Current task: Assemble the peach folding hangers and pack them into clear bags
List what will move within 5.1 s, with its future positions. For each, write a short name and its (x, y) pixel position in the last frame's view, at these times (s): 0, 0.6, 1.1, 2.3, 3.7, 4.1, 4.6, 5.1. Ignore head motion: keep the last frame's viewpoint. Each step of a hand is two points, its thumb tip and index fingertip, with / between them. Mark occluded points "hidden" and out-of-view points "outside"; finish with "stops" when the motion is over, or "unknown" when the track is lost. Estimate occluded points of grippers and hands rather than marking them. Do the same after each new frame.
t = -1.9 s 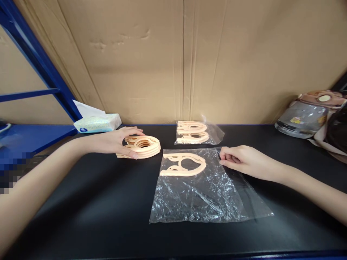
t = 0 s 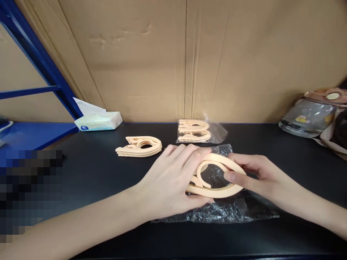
peach folding hanger: (209, 176) (213, 159) (212, 159) (264, 158) (262, 169) (261, 171) (256, 175) (234, 181)
clear plastic bag: (209, 195) (209, 195) (209, 195) (207, 188) (208, 189) (208, 190) (207, 186) (205, 182)
left hand: (206, 197)/(207, 153) (193, 175)/(196, 142) (192, 173)/(196, 142) (190, 202)/(193, 155) (189, 210)/(190, 158) (189, 213)/(190, 159) (191, 204)/(191, 157) (199, 196)/(195, 154)
right hand: (221, 174)/(226, 181) (228, 154)/(238, 167) (226, 154)/(234, 166) (261, 162)/(246, 134) (264, 177)/(242, 148) (264, 180)/(239, 149) (264, 190)/(235, 154) (248, 203)/(219, 157)

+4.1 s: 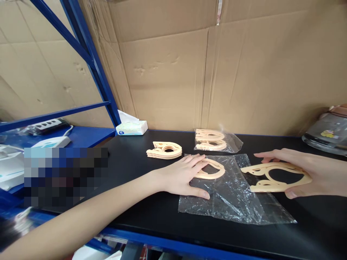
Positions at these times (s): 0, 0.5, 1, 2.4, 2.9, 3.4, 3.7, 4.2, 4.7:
peach folding hanger: (277, 177) (272, 180) (251, 184) (221, 190) (218, 186) (215, 184) stops
clear plastic bag: (227, 188) (226, 185) (225, 180) (230, 182) stops
left hand: (212, 202)/(210, 162) (213, 197)/(210, 160) (219, 192)/(214, 158) (215, 206)/(212, 161) (212, 199)/(211, 160) (214, 202)/(213, 162) (214, 212)/(213, 164) (167, 156)/(171, 135) (167, 150)/(169, 137)
right hand: (281, 186)/(256, 157) (280, 194)/(252, 161) (264, 203)/(236, 162) (248, 203)/(226, 163) (244, 194)/(226, 161) (239, 188)/(227, 162) (249, 174)/(236, 172) (253, 171)/(237, 167) (253, 168)/(239, 159)

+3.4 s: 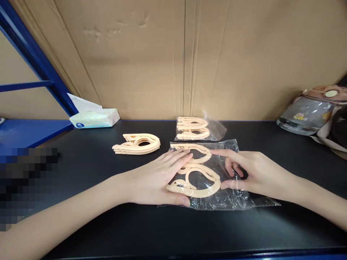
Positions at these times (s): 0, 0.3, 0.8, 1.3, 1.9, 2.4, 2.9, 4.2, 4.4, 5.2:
peach folding hanger: (138, 142) (138, 142) (138, 141) (139, 140) (200, 162) (203, 164) (204, 159) (265, 166) (254, 163) (208, 160)
clear plastic bag: (209, 177) (208, 177) (207, 182) (207, 182) (207, 182) (207, 182) (207, 182) (207, 180) (207, 180) (216, 186)
left hand: (191, 207)/(192, 155) (189, 222)/(193, 158) (136, 153)/(143, 126) (135, 146)/(140, 129) (197, 182)/(197, 142) (196, 193)/(199, 139) (192, 174)/(195, 139) (169, 151)/(178, 148) (170, 151)/(179, 148) (172, 152)/(179, 154)
right hand: (220, 184)/(208, 154) (231, 168)/(217, 166) (235, 163)/(218, 160) (235, 160)/(220, 151) (228, 165)/(224, 167) (229, 162)/(229, 173) (226, 166)/(221, 157) (274, 175)/(244, 146) (264, 174)/(240, 142) (231, 171)/(219, 139)

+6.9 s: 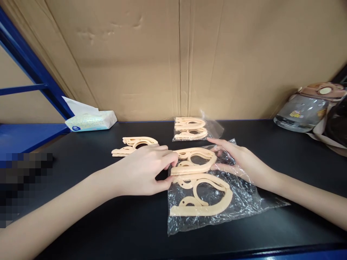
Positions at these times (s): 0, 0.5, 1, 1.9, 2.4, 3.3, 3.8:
peach folding hanger: (136, 144) (136, 144) (136, 144) (137, 146) (154, 140) (205, 164) (206, 163)
left hand: (172, 174)/(169, 173) (169, 172)/(166, 173) (165, 172)/(167, 172) (137, 156)/(142, 136) (157, 151)/(156, 131) (193, 183)/(191, 143) (189, 177)/(188, 143)
right hand: (212, 167)/(207, 141) (213, 168)/(208, 142) (211, 169)/(208, 145) (223, 154)/(218, 142) (233, 147)/(227, 139) (226, 158)/(230, 169) (226, 166)/(218, 153)

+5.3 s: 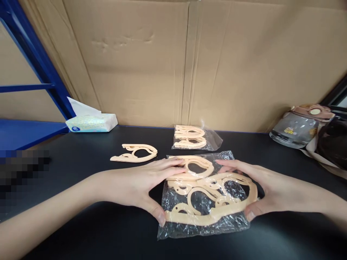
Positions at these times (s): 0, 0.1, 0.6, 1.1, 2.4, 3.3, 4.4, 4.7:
peach folding hanger: (229, 195) (226, 198) (214, 201) (199, 202) (194, 201) (191, 211) stops
peach folding hanger: (135, 153) (135, 153) (135, 153) (135, 153) (135, 153) (137, 154) (205, 195) (211, 181)
left hand: (166, 226)/(190, 169) (163, 227)/(190, 170) (162, 226)/(189, 169) (162, 226)/(189, 169) (157, 236)/(188, 169) (133, 167)/(143, 141) (201, 212)/(207, 165) (192, 195)/(195, 155)
right hand: (249, 217)/(218, 163) (254, 218)/(219, 163) (243, 209)/(215, 165) (228, 219)/(205, 175) (221, 211)/(203, 178) (228, 207)/(210, 175) (233, 190)/(219, 160) (233, 179)/(220, 159)

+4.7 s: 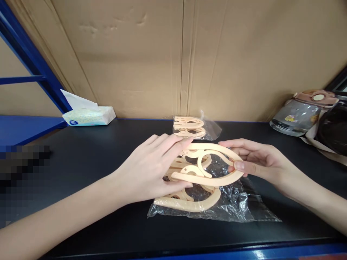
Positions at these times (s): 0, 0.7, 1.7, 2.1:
peach folding hanger: (206, 165) (229, 155) (209, 171) (198, 170)
left hand: (190, 180)/(192, 142) (190, 171)/(196, 138) (176, 175)/(182, 153) (180, 185)/(187, 154)
right hand: (229, 163)/(217, 146) (234, 172)/(231, 128) (225, 189)/(213, 142) (231, 179)/(216, 141)

